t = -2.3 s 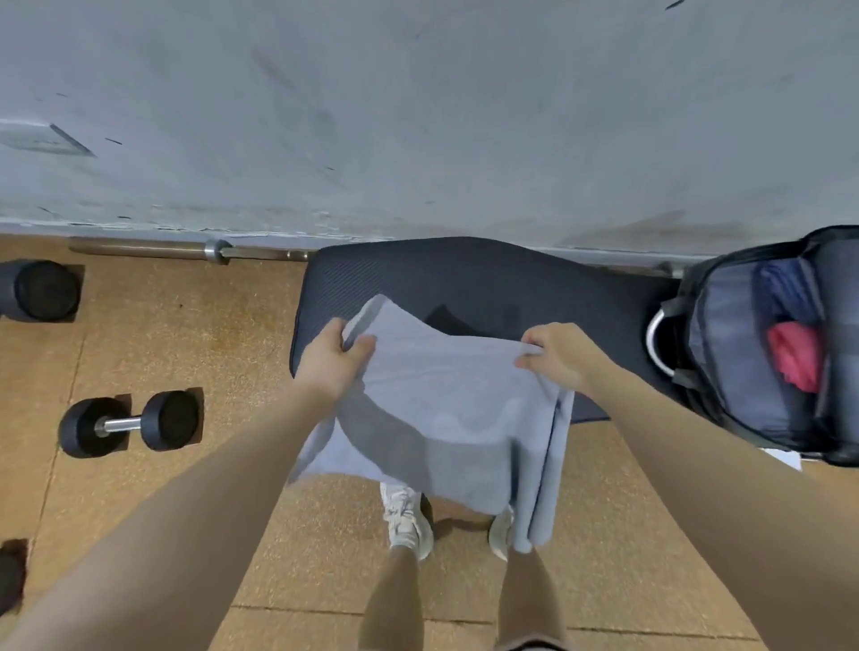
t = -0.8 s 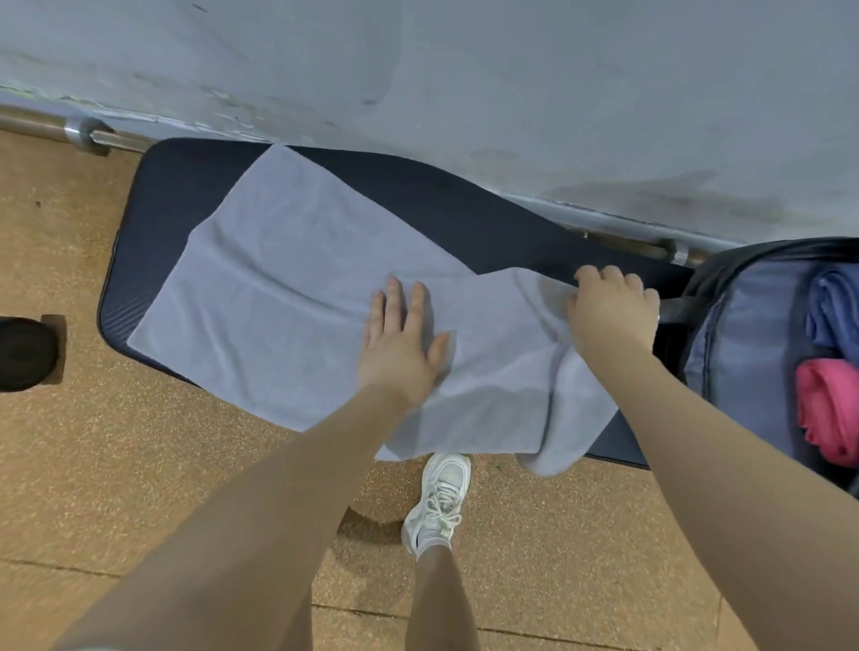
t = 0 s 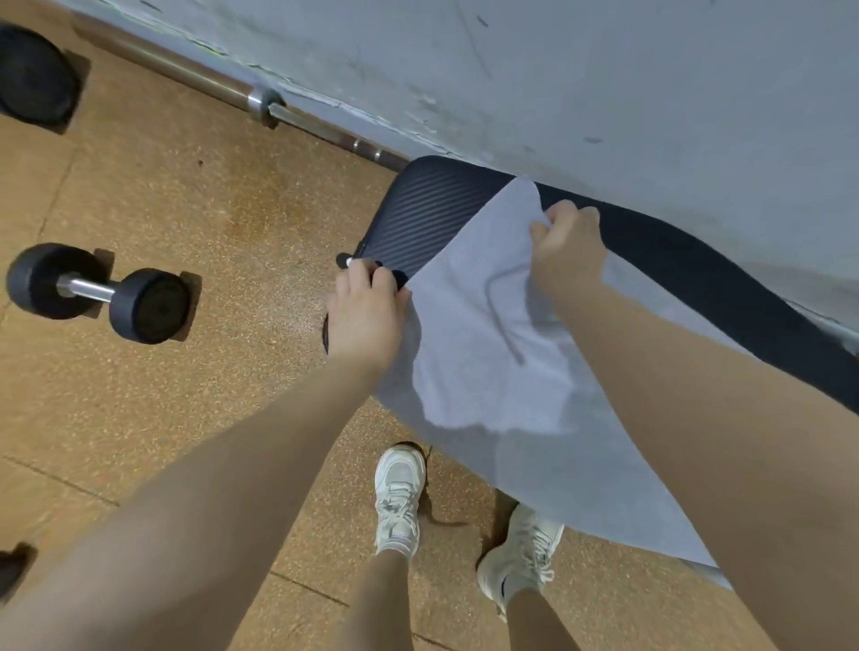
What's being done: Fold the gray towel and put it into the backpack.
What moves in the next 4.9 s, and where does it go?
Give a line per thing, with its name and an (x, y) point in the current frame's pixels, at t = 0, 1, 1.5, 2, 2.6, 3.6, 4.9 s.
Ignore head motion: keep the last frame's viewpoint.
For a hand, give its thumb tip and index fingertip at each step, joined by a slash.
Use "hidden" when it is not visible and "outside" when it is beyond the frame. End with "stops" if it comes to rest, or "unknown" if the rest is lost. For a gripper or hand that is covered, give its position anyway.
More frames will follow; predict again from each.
gray towel: (544, 396) (541, 346) (648, 373) (672, 368) (636, 388) (521, 359) (687, 388)
left hand: (403, 282)/(384, 287) (672, 426)/(684, 383) (784, 459)/(797, 360) (764, 462)/(733, 384) (545, 344)/(533, 285) (372, 332)/(350, 326) (811, 520)/(805, 524)
right hand: (551, 219)/(555, 220) (787, 424)/(792, 393) outside (765, 476)/(779, 423) (632, 343)/(617, 336) (516, 230)/(487, 219) (858, 357)/(845, 327)

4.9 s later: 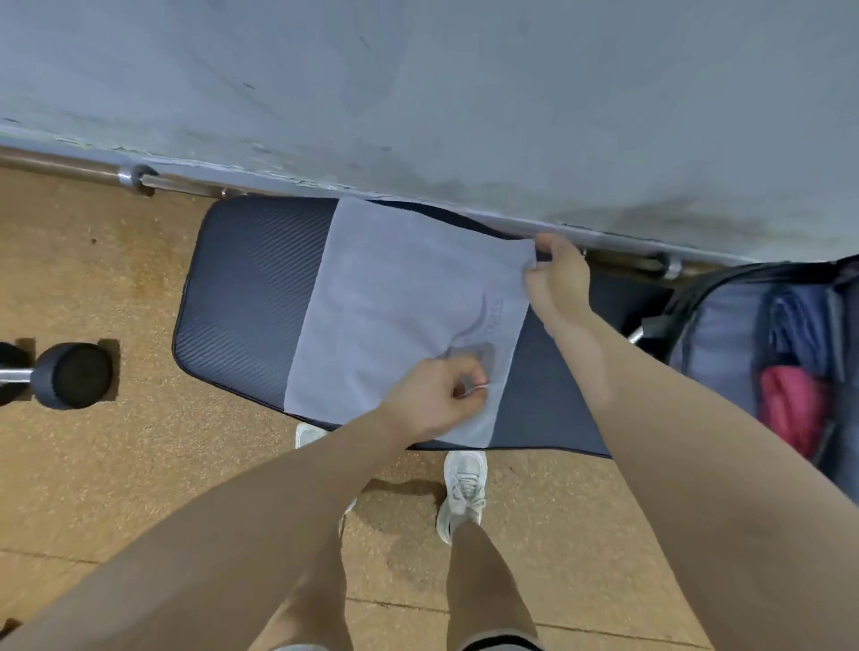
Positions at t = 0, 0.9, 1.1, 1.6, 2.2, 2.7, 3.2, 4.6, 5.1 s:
gray towel: (407, 319) (420, 328) (416, 326) (413, 320) (410, 319) (402, 324) (401, 325) (387, 368) (388, 357)
left hand: (482, 385)/(481, 389) (359, 204)/(358, 201) (348, 202)/(343, 201) (335, 198)/(336, 201) (315, 205)/(320, 187) (379, 274)/(360, 224) (312, 361)/(289, 347) (358, 349)/(338, 301) (335, 293)/(326, 282)
right hand: (526, 267)/(524, 248) (540, 239)/(534, 235) (527, 236)/(530, 230) (524, 230)/(523, 233) (517, 219)/(522, 216) (457, 290)/(483, 253) (494, 396)/(505, 383) (419, 360)/(437, 319) (463, 299)/(469, 281)

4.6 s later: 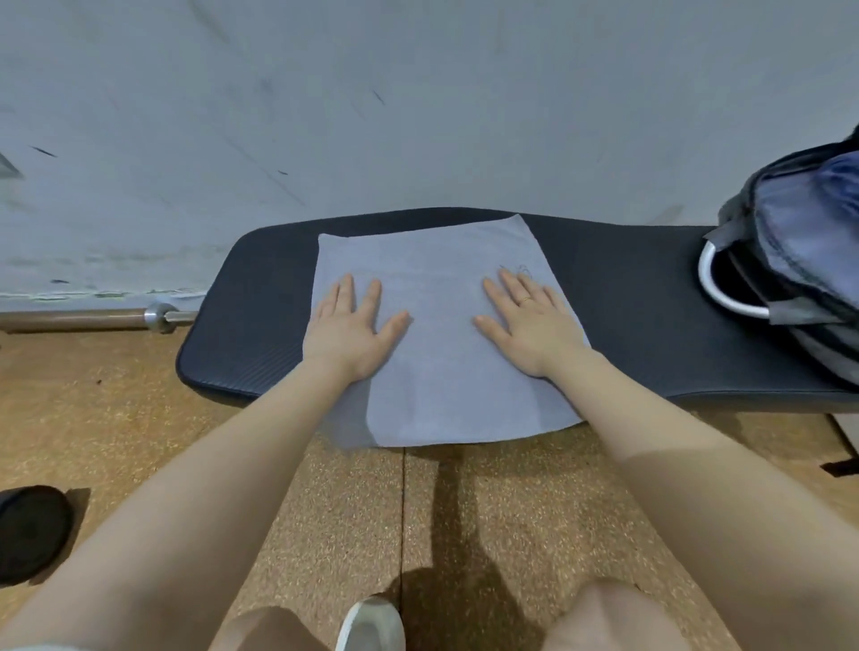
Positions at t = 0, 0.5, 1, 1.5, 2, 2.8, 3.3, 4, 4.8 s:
gray towel: (443, 329) (440, 339) (434, 341) (440, 335) (441, 327) (436, 331) (462, 335) (457, 343) (449, 325)
left hand: (404, 313)/(375, 276) (371, 270)/(359, 274) (345, 252)/(338, 245) (364, 258)/(340, 230) (438, 347)/(422, 304) (413, 436)/(432, 392) (338, 399)/(361, 380) (356, 444)/(344, 418) (306, 292)/(309, 295)
right hand: (479, 316)/(486, 276) (509, 245)/(509, 239) (511, 215)/(510, 219) (507, 229)/(519, 201) (533, 348)/(541, 301) (527, 424)/(529, 401) (594, 363)/(575, 363) (561, 392)/(563, 380) (556, 293)/(571, 287)

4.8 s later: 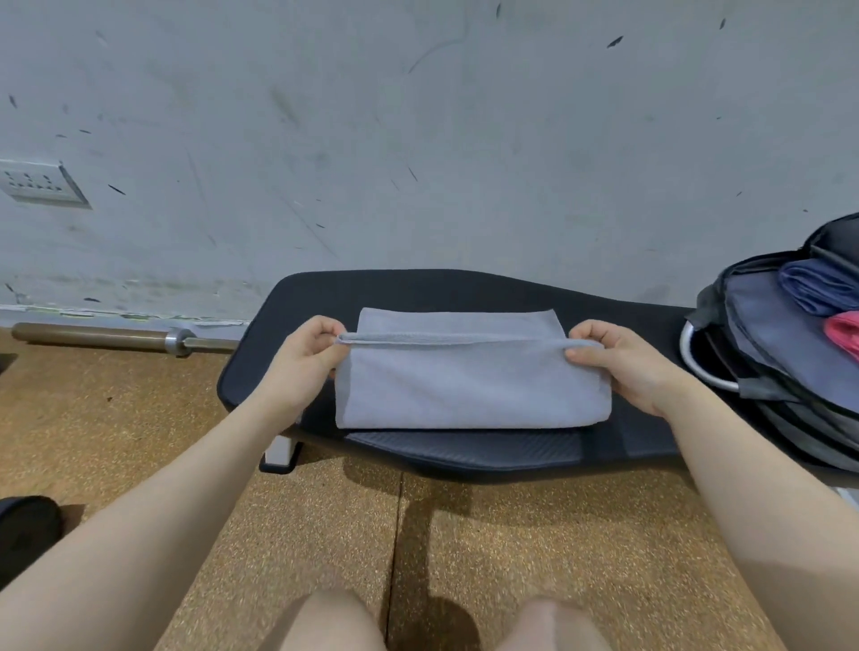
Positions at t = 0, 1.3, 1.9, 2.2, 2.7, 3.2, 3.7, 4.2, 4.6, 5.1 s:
gray towel: (467, 373) (458, 353) (479, 354) (478, 363) (467, 363) (446, 366) (474, 364) (476, 365) (503, 351) (624, 328)
left hand: (348, 334)/(352, 337) (449, 374)/(422, 313) (531, 381)/(536, 346) (465, 345)/(463, 318) (423, 359)/(378, 354) (431, 334)/(423, 316) (507, 408)/(500, 377) (479, 428)/(494, 363) (492, 365)/(488, 351) (633, 321)/(630, 214)
right hand: (559, 354)/(572, 350) (541, 348)/(558, 325) (585, 354)/(585, 346) (516, 338)/(524, 319) (505, 349)/(503, 316) (442, 373)/(466, 334) (479, 336)/(502, 299) (525, 322)/(529, 302) (504, 416)/(505, 328) (661, 277)/(644, 286)

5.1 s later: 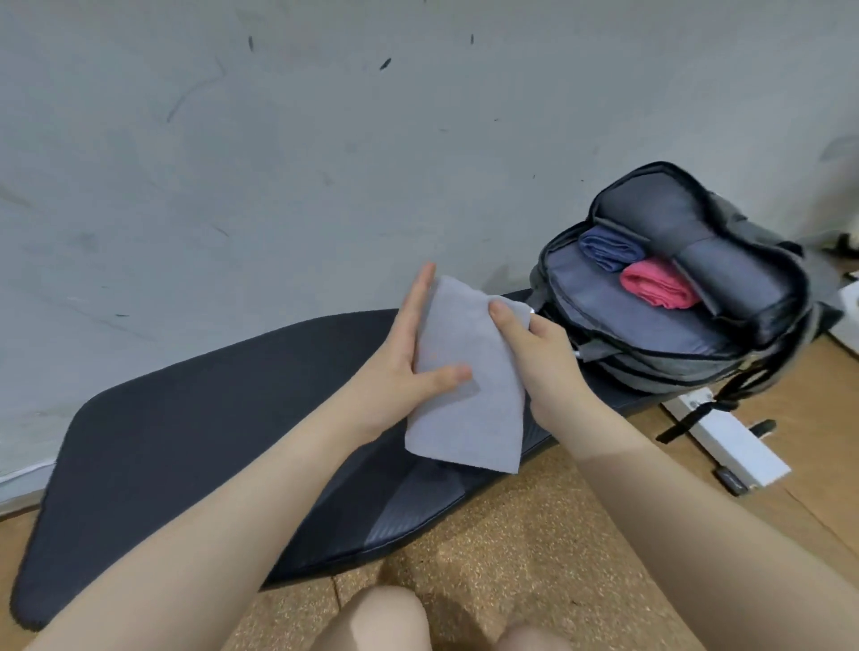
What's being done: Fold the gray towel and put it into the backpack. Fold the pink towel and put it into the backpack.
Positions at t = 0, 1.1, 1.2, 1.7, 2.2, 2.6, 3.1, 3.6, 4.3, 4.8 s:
gray towel: (470, 376) (662, 258) (675, 261) (664, 279) (663, 274) (662, 264) (673, 262) (673, 262) (673, 262) hidden
gray backpack: (685, 289) (663, 286) (666, 282) (659, 290) (653, 299) (647, 297) (648, 304) (711, 239) (723, 252) (723, 252)
left hand: (475, 366)/(440, 263) (661, 256)/(629, 227) (684, 270)/(644, 234) (704, 301)/(697, 263) (672, 321)/(676, 291) (705, 311)/(705, 268) (619, 284)/(620, 262) outside unknown
right hand: (489, 302)/(478, 311) (722, 248)/(726, 231) (731, 237)/(735, 220) (725, 248)/(732, 226) (711, 265)/(722, 239) (719, 258)/(734, 239) (703, 315)/(702, 293) outside unknown

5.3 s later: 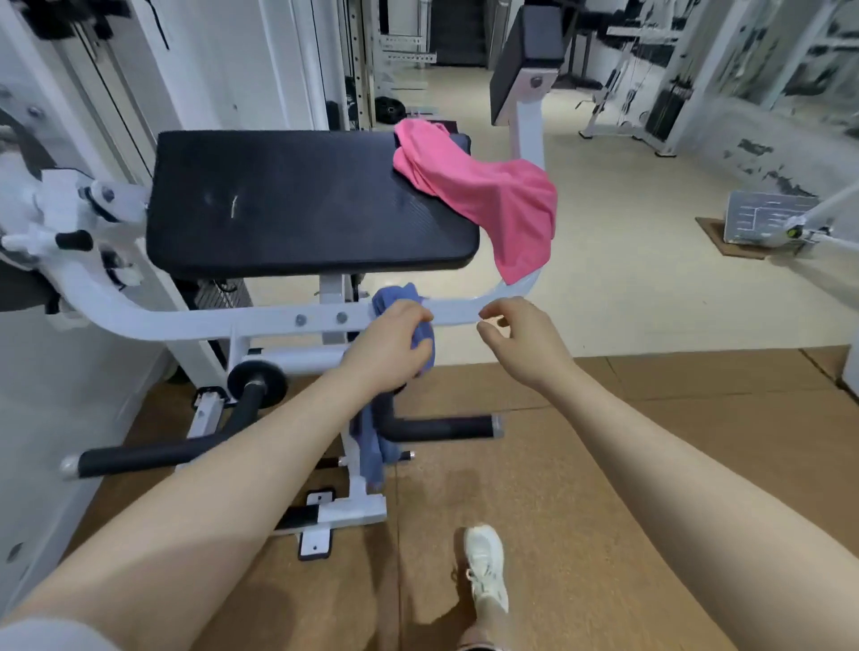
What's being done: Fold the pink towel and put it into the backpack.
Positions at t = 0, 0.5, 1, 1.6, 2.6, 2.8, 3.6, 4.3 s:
pink towel: (490, 192) (487, 180) (468, 179) outside hidden hidden hidden hidden
left hand: (425, 334)/(431, 309) (435, 248)/(422, 222) (410, 223)/(387, 186) outside unknown
right hand: (482, 320)/(481, 310) (475, 201)/(478, 165) (436, 186)/(428, 192) outside unknown

